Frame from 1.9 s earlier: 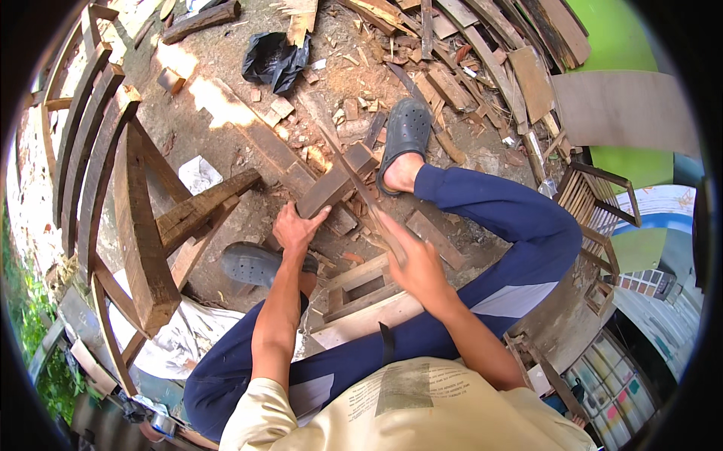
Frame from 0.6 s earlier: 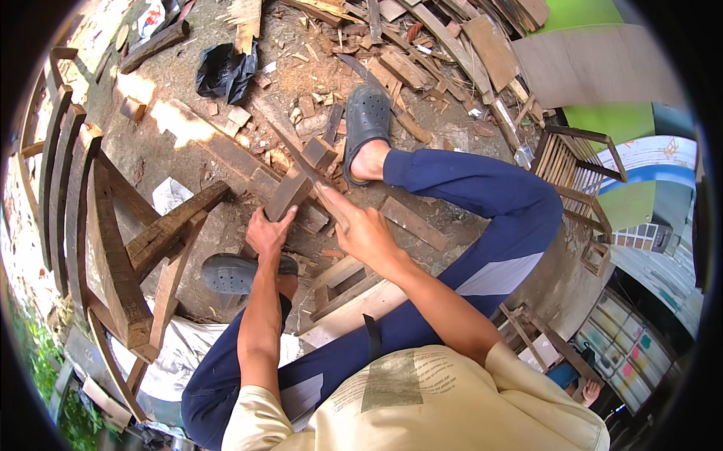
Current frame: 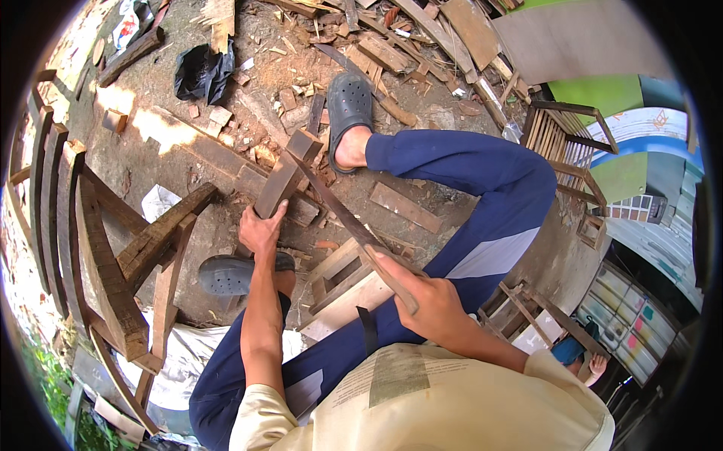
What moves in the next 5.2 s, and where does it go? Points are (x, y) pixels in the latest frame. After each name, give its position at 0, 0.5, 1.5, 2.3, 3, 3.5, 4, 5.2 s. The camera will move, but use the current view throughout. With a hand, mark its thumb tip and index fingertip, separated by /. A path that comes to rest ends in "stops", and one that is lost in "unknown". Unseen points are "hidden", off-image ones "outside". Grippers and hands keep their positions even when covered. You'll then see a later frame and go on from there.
hand saw with wooden handle: (355, 228) (350, 220) (410, 264) (434, 204) (413, 206) (407, 218) (377, 222) (378, 225)
dark brown wooden beam: (277, 187) (275, 190) (274, 183) (270, 190) (270, 190) (270, 191) (265, 175) (288, 163)
left hand: (285, 205)/(252, 209) (285, 203)/(250, 208) (281, 194)/(255, 206) (368, 195)/(354, 168) (330, 158)/(295, 141) (317, 166)/(284, 156) (264, 220)/(239, 207) (283, 141)/(285, 146)
right hand: (393, 280)/(371, 240) (383, 263)/(363, 220) (447, 319)/(440, 276) (480, 279)/(486, 240) (461, 293)/(485, 236) (454, 288)/(467, 235) (435, 285)/(436, 241) (420, 281)/(416, 236)

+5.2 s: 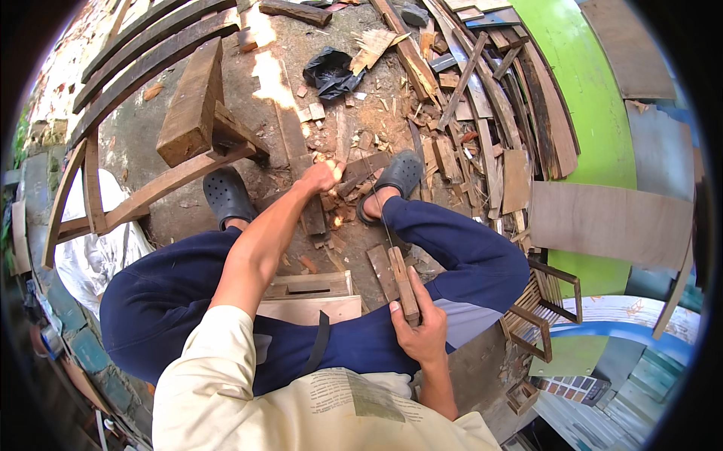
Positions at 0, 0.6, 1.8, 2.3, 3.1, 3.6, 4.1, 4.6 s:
hand saw with wooden handle: (391, 246) (385, 232) (365, 234) (364, 233) (371, 225) (369, 220) (369, 222) (366, 210)
dark brown wooden beam: (330, 183) (326, 185) (314, 192) (314, 191) (310, 188) stops
right hand: (394, 306)/(411, 269) (386, 303)/(407, 270) (360, 310)/(379, 263) (351, 301)/(374, 258) (353, 286)/(381, 242) (353, 285)/(379, 242) (353, 287)/(379, 243) (349, 271)/(376, 229)

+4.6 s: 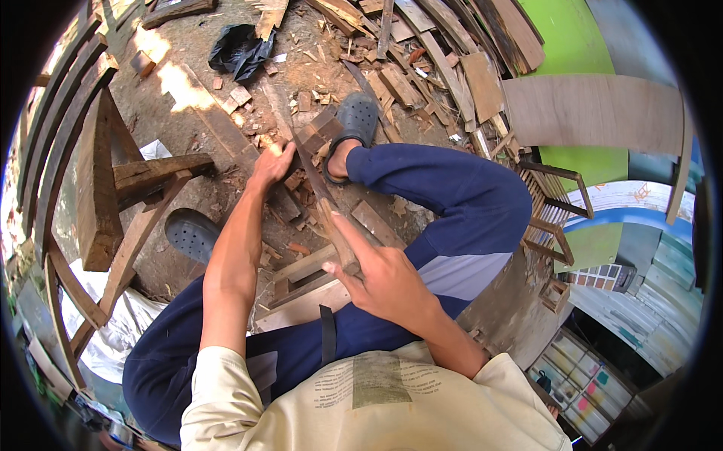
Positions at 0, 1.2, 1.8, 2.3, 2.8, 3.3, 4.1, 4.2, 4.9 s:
hand saw with wooden handle: (321, 194) (311, 169) (328, 199) (317, 182) (324, 205) (326, 209) (331, 221) (333, 218) (334, 214)
right hand: (329, 269)/(340, 210) (315, 246)/(327, 189) (327, 264)/(341, 211) (319, 247)/(331, 197) (326, 278)/(338, 223) (336, 281)/(347, 231) (343, 287)/(355, 241) (341, 284)/(356, 237) (344, 280)/(354, 235)

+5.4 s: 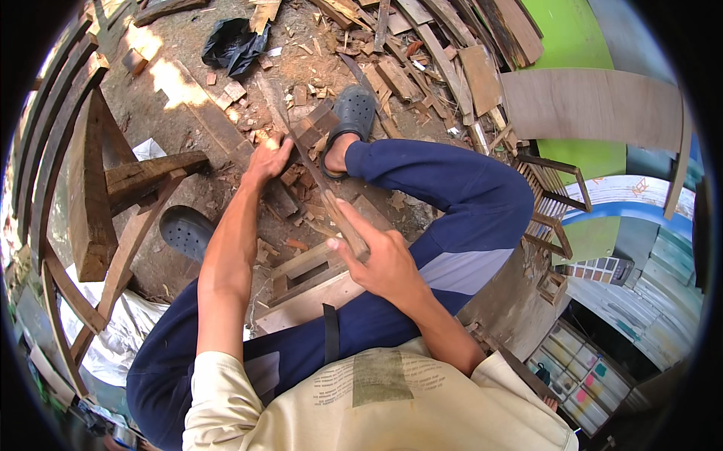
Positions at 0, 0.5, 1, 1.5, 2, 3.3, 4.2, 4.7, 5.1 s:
hand saw with wooden handle: (321, 185) (318, 182) (329, 197) (307, 158) (293, 139) (293, 134) (295, 137) (316, 173) (300, 149)
right hand: (334, 246)/(343, 202) (331, 233)/(337, 192) (339, 253)/(349, 207) (322, 212)/(330, 177) (309, 195)/(316, 160) (317, 197)/(316, 150) (318, 200)/(315, 153) (338, 233)/(333, 181) (323, 207)/(318, 163)

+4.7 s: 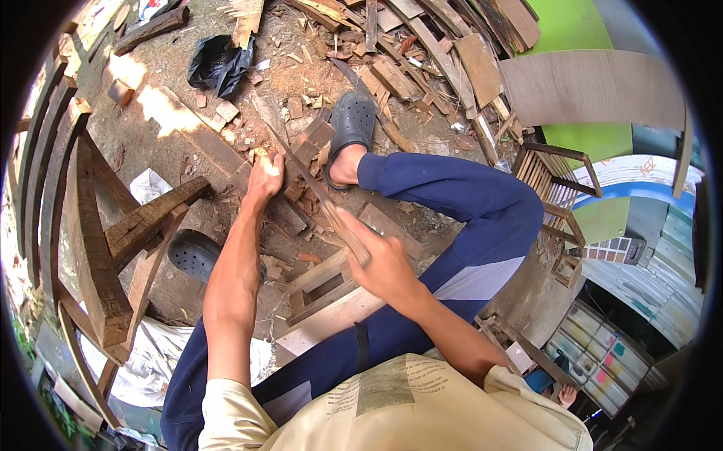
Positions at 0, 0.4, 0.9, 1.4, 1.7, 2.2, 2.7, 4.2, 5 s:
hand saw with wooden handle: (321, 195) (302, 170) (325, 202) (346, 230) (311, 177) (397, 246) (406, 219) (361, 234) (346, 240)
dark brown wooden beam: (263, 182) (263, 181) (262, 181) (262, 181) (266, 179) (274, 180) (276, 177) (272, 182) (278, 181)
left hand: (280, 155)/(277, 162) (280, 152)/(279, 157) (278, 154)/(274, 163) (277, 154)/(273, 164) (283, 147)/(277, 161) (301, 148)/(292, 144) (360, 210)/(355, 188) (296, 173)/(279, 156) (297, 173)/(286, 163)
right hand: (349, 254)/(339, 203) (331, 226)/(322, 183) (352, 258)/(345, 211) (370, 288)/(363, 242) (345, 241)/(335, 197) (429, 315)/(438, 279) (434, 291)/(443, 256) (387, 289)/(388, 248) (376, 302)/(377, 263)

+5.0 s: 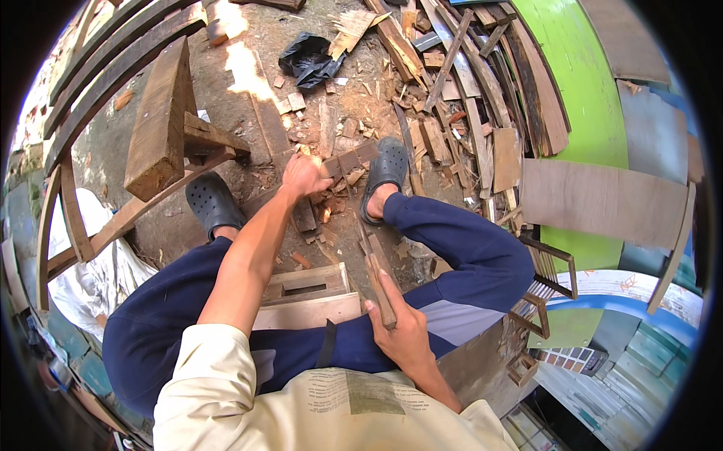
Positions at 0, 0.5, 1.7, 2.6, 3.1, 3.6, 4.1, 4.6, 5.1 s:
hand saw with wooden handle: (364, 237) (355, 209) (425, 266) (366, 235) (354, 199) (349, 163) (434, 264) (400, 222) (410, 219)
left hand: (328, 182)/(322, 169) (328, 184)/(322, 167) (355, 230)/(361, 208) (319, 185)/(317, 160) (310, 182)/(314, 160) (309, 180)/(313, 156) (353, 208)/(357, 180) (331, 185)/(315, 155) (324, 179)/(316, 156)
right hand: (366, 300)/(381, 265) (352, 249)/(365, 215) (424, 322)/(445, 291) (372, 289)/(384, 253) (355, 253)/(364, 217) (351, 227)/(362, 192) (431, 320)/(451, 288) (409, 293)/(432, 244) (409, 284)/(426, 242)

